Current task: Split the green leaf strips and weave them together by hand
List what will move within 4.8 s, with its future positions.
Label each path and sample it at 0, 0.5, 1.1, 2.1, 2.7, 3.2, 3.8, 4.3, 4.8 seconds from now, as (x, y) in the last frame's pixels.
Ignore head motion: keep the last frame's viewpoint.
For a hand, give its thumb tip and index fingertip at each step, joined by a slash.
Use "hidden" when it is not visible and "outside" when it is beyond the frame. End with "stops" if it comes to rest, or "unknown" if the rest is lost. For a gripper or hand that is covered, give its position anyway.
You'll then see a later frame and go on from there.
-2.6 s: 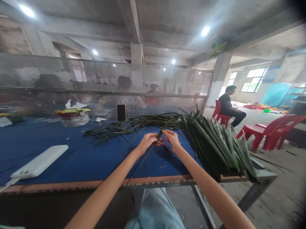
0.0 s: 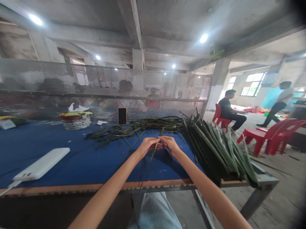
split green palm leaf: (157, 142) (158, 142) (154, 137) (146, 133) (151, 135) (151, 135) (152, 135) stops
left hand: (160, 140)/(161, 143) (162, 142)/(161, 144) (155, 138)/(155, 140) (146, 134)/(147, 134) (152, 136)/(153, 138) (153, 137)/(154, 138) (154, 138)/(155, 141) (154, 138)/(155, 141) (154, 139)/(155, 144)
right hand: (159, 137)/(159, 141) (173, 124)/(171, 127) (175, 117)/(167, 124) (170, 128)/(169, 128) (160, 126)/(160, 129) (155, 131)/(155, 133) (155, 132)/(156, 136) (157, 132)/(157, 134) (157, 130)/(158, 139)

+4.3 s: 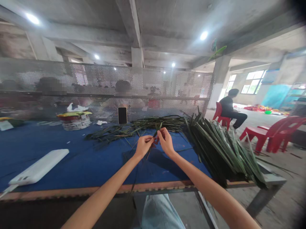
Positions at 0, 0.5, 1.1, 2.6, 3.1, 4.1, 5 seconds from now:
split green palm leaf: (154, 137) (154, 137) (155, 138) (146, 134) (154, 137) stops
left hand: (156, 138)/(157, 141) (156, 139)/(157, 143) (157, 139)/(158, 143) (147, 132)/(148, 133) (155, 137)/(156, 138) stops
right hand: (159, 131)/(159, 134) (159, 129)/(160, 138) (159, 130)/(160, 131) (153, 136)/(157, 143) (157, 134)/(157, 143) (154, 138)/(156, 141) (155, 138)/(158, 143)

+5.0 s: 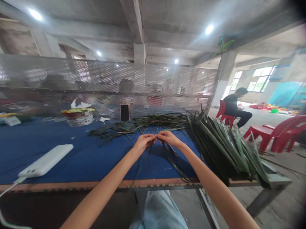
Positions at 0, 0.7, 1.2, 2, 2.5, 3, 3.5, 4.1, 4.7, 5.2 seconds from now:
split green palm leaf: (156, 136) (155, 135) (155, 136) (155, 136) (154, 137) (157, 137) (150, 138) (157, 137) (154, 136) (154, 135)
right hand: (156, 135)/(159, 140) (156, 136)/(158, 138) (155, 137)/(158, 140) (155, 137)/(158, 141) (156, 139)/(154, 136) (159, 130)/(159, 134) (153, 139)/(148, 130) (161, 127)/(159, 131) (155, 135)/(155, 135) (156, 134)/(156, 136)

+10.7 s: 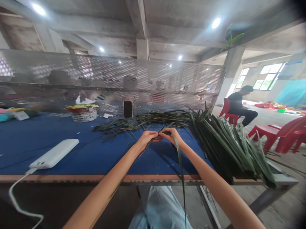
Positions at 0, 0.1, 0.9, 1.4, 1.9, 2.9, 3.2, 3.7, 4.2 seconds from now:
right hand: (160, 133)/(159, 135) (160, 133)/(159, 135) (160, 132)/(162, 134) (160, 133)/(160, 133) (160, 132)/(159, 132) (161, 133)/(158, 133) (161, 133)/(160, 133) (160, 130)/(163, 130) (161, 130)/(162, 135)

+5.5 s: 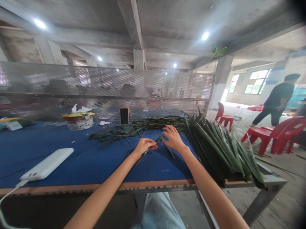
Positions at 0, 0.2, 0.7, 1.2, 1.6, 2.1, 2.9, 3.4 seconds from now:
split green palm leaf: (157, 141) (156, 140) (148, 136) (153, 137) stops
left hand: (158, 143)/(157, 145) (158, 142)/(156, 144) (150, 136)/(149, 138) (154, 138)/(153, 139) stops
right hand: (164, 137)/(163, 136) (166, 133)/(163, 131) (157, 138)/(157, 131) (161, 131)/(158, 128) (155, 136)/(153, 136) (154, 136)/(154, 137) (155, 134)/(156, 140) (157, 132)/(158, 138)

